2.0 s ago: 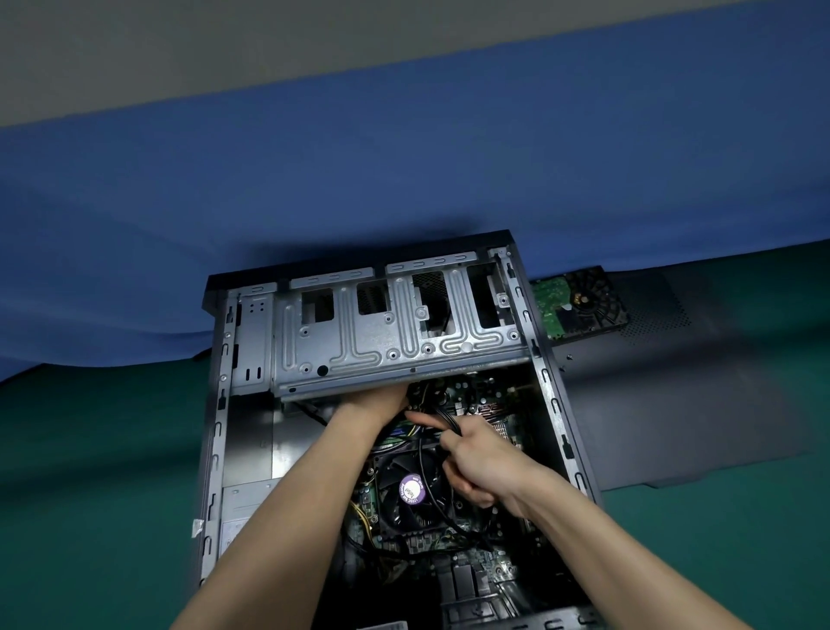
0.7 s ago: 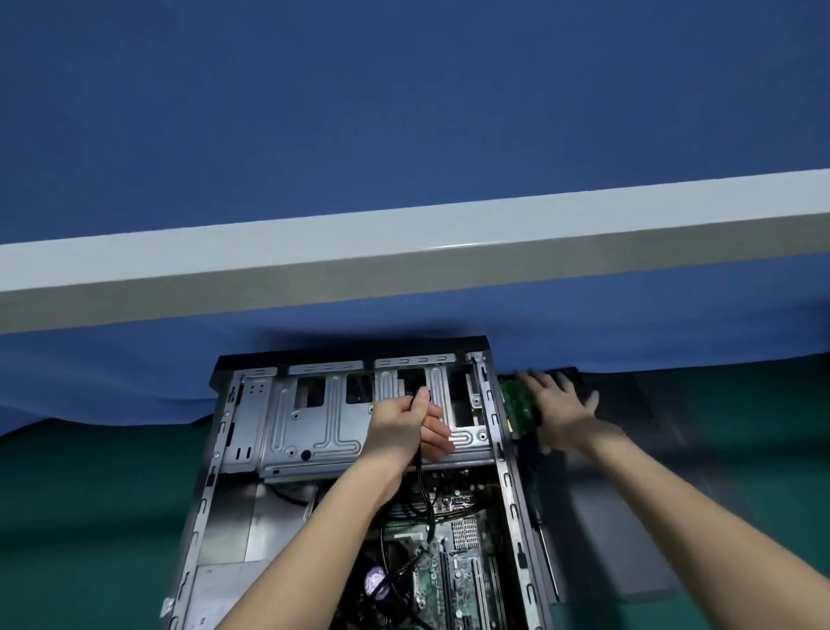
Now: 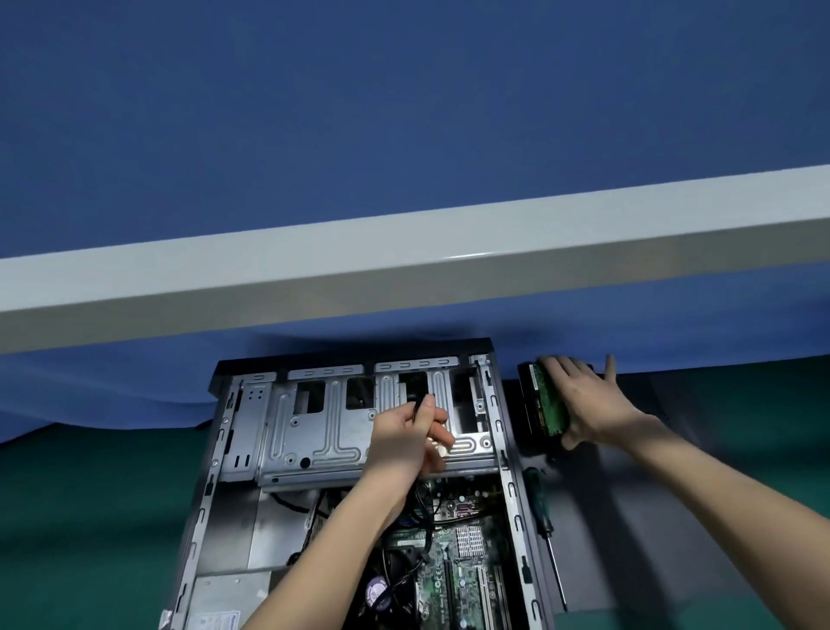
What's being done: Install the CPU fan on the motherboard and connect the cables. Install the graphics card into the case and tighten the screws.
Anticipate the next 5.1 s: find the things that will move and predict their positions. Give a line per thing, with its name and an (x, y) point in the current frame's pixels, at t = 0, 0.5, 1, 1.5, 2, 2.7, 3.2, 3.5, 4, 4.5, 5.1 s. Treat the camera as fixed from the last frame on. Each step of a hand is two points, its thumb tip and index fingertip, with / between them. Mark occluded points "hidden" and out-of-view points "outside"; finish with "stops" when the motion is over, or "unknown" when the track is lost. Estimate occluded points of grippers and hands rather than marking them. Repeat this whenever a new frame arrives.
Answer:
hard drive with green circuit board: (551, 400) (522, 420) (480, 423) (533, 397) (519, 397) (507, 396) (454, 501) (439, 549) (446, 568) (452, 530) (449, 480)
black SATA cable: (421, 448) (444, 429) (393, 421) (427, 508) (437, 469) (440, 454) (422, 561) hidden hidden hidden (487, 512)
left hand: (431, 397)/(447, 420) (490, 421)/(484, 413) (377, 444)/(420, 456) (469, 518)/(436, 544) (462, 507)/(438, 489) (462, 495)/(438, 497) (405, 520)/(394, 461) (411, 556)/(395, 528) (418, 558)/(394, 540) (428, 503)/(411, 497) (434, 541)/(411, 487)
right hand: (564, 448)/(543, 354) (514, 483)/(483, 330) (472, 425)/(436, 414) (514, 407)/(501, 400) (510, 409)/(488, 390) (495, 410)/(489, 392) (447, 525)/(454, 499) (444, 545)/(455, 510) (459, 548)/(484, 526) (467, 544)/(508, 537) (458, 530)/(475, 519)

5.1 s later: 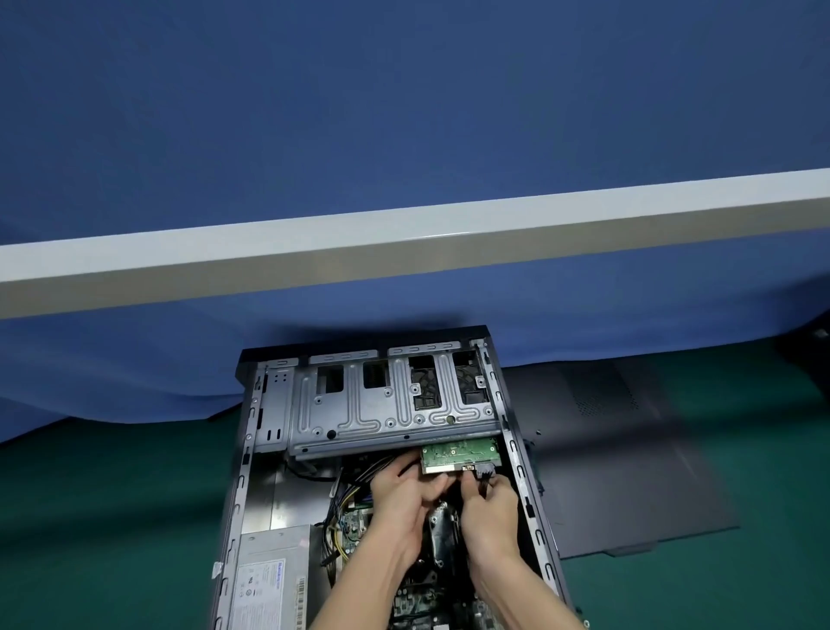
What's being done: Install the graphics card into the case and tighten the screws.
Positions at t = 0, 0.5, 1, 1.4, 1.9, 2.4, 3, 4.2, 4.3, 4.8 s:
hard drive with green circuit board: (458, 442) (444, 395) (440, 384) stops
black SATA cable: (485, 478) (481, 456) (474, 495) stops
teal-handled screwdriver: hidden hidden (534, 465) (561, 445) (540, 440) (506, 405) (458, 456) (450, 479) stops
small metal screw: hidden hidden hidden hidden hidden (478, 397) (435, 435) (419, 417) stops
left hand: (447, 495)/(422, 455) (444, 468)/(424, 451) (403, 379)/(397, 399) (390, 383)/(388, 394) (392, 383)/(390, 392) (478, 405)/(480, 397) (434, 436)/(432, 435) (415, 410)/(415, 412) stops
right hand: (467, 484)/(479, 478) (461, 457)/(466, 458) (521, 456)/(541, 453) (537, 431)/(553, 427) (527, 436)/(539, 437) (473, 393)/(482, 416) (427, 428)/(424, 451) (436, 445)/(438, 447) stops

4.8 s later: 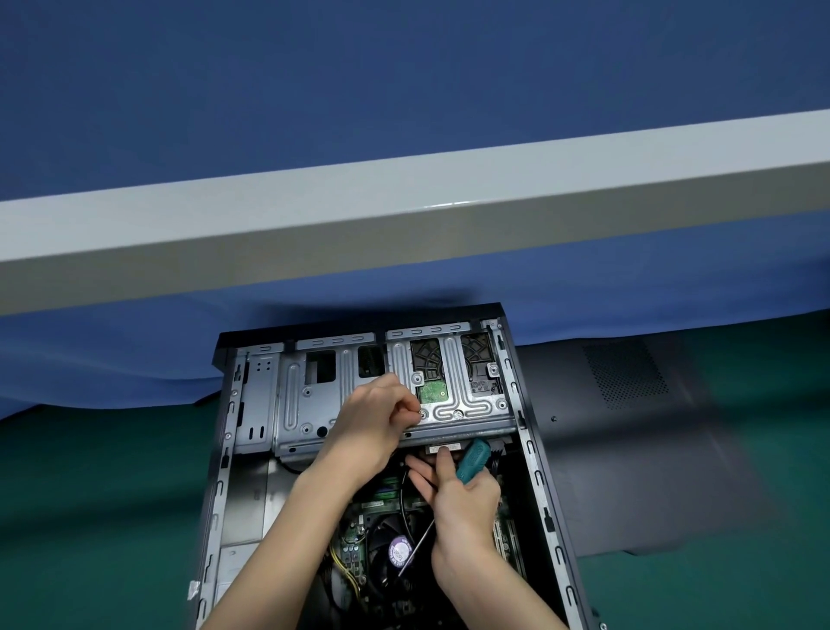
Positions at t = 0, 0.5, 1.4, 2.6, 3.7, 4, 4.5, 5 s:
teal-handled screwdriver: (459, 481) (460, 480) (527, 382) (457, 383) (432, 365) (434, 364) stops
left hand: (417, 405)/(419, 410) (417, 403)/(420, 409) (419, 417)/(420, 415) (441, 422)/(445, 378) (445, 407)/(445, 388) (447, 410)/(447, 390) (434, 398)/(429, 383) (446, 414)/(433, 381)
right hand: (441, 447)/(439, 449) (439, 447)/(434, 452) (535, 350)/(526, 405) (420, 378)/(464, 418) (397, 363)/(444, 362) (402, 368)/(437, 361) (389, 369)/(436, 355) (396, 356)/(458, 360)

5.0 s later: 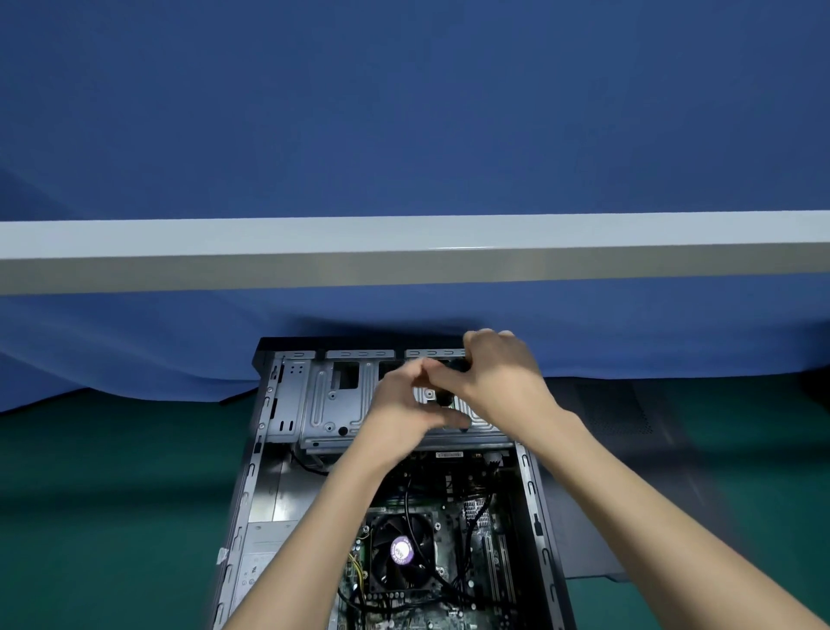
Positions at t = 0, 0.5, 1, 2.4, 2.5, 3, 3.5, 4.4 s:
teal-handled screwdriver: (454, 369) (449, 366) (455, 364) (569, 391) (558, 384) (545, 378) (558, 391) (548, 404)
small metal screw: hidden hidden hidden (537, 382) (528, 372) (516, 367) (496, 389) hidden
left hand: (456, 419)/(448, 389) (428, 396)/(440, 384) (438, 398)/(453, 373) (509, 382)/(512, 374) (523, 376)/(526, 368) (514, 376)/(521, 368) (486, 383)/(486, 390) (483, 381)/(486, 386)
right hand: (421, 363)/(472, 370) (429, 366)/(447, 353) (428, 360)/(469, 370) (533, 380)/(543, 379) (522, 372)/(536, 364) (512, 367)/(515, 354) (527, 363)/(535, 371) (519, 382)/(525, 388)

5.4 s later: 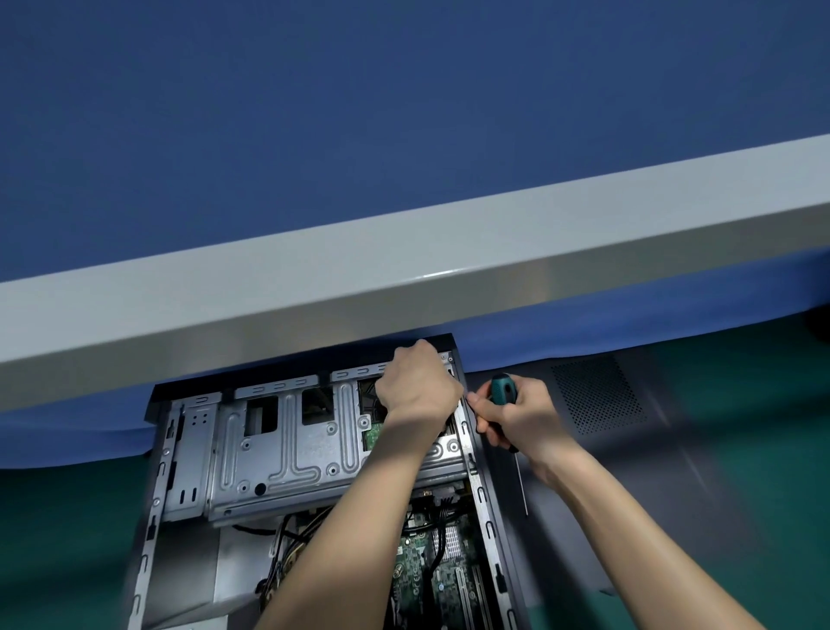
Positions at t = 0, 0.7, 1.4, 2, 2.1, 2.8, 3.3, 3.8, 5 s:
teal-handled screwdriver: (507, 418) (509, 420) (535, 366) (512, 373) (513, 374) (504, 376) (497, 369) (472, 349) (456, 347)
left hand: (440, 389)/(434, 377) (435, 395)/(442, 400) (445, 406)/(446, 402) (447, 408)/(444, 404) (447, 409)/(445, 405) (448, 409)/(446, 404) (448, 410)/(446, 405) (460, 408)/(446, 381) (463, 394)/(465, 379)
right hand: (471, 394)/(476, 401) (471, 398)/(476, 401) (553, 326)/(526, 363) (503, 342)/(512, 390) (500, 343)/(511, 391) (481, 350)/(505, 378) (467, 347)/(495, 376) (420, 338)/(485, 375) (429, 345)/(476, 353)

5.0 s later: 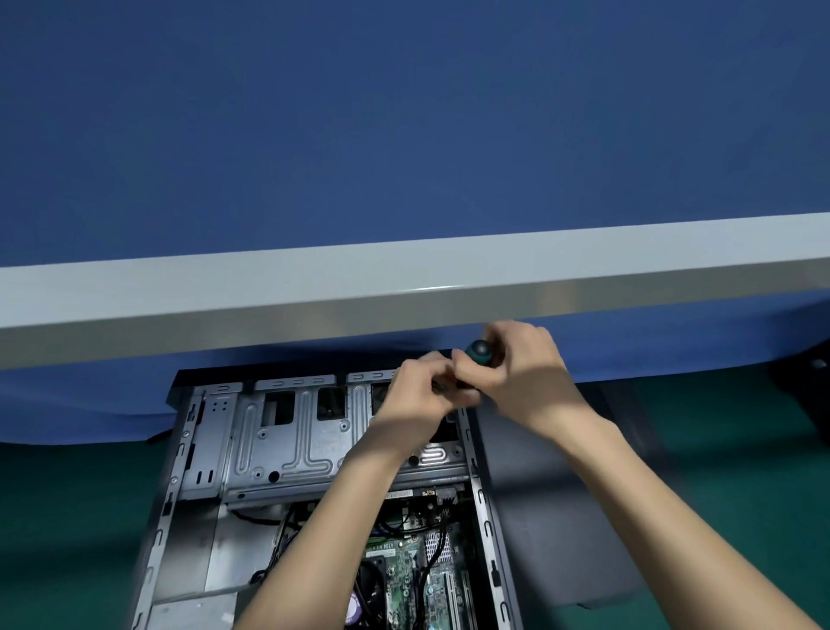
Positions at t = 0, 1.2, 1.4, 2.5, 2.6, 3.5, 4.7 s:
teal-handled screwdriver: (476, 356) (485, 361) (483, 369) (473, 358) (471, 360) (556, 405) (450, 456)
left hand: (475, 401)/(480, 385) (472, 395)/(486, 383) (489, 414)/(481, 383) (466, 391)/(476, 384) (464, 392)/(471, 389) (451, 435)/(447, 406) (464, 467)/(459, 466)
right hand: (451, 353)/(493, 362) (449, 353)/(503, 364) (455, 342)/(510, 365) (442, 351)/(484, 355) (448, 353)/(488, 356) (554, 379)/(581, 416) (574, 511)/(578, 529)

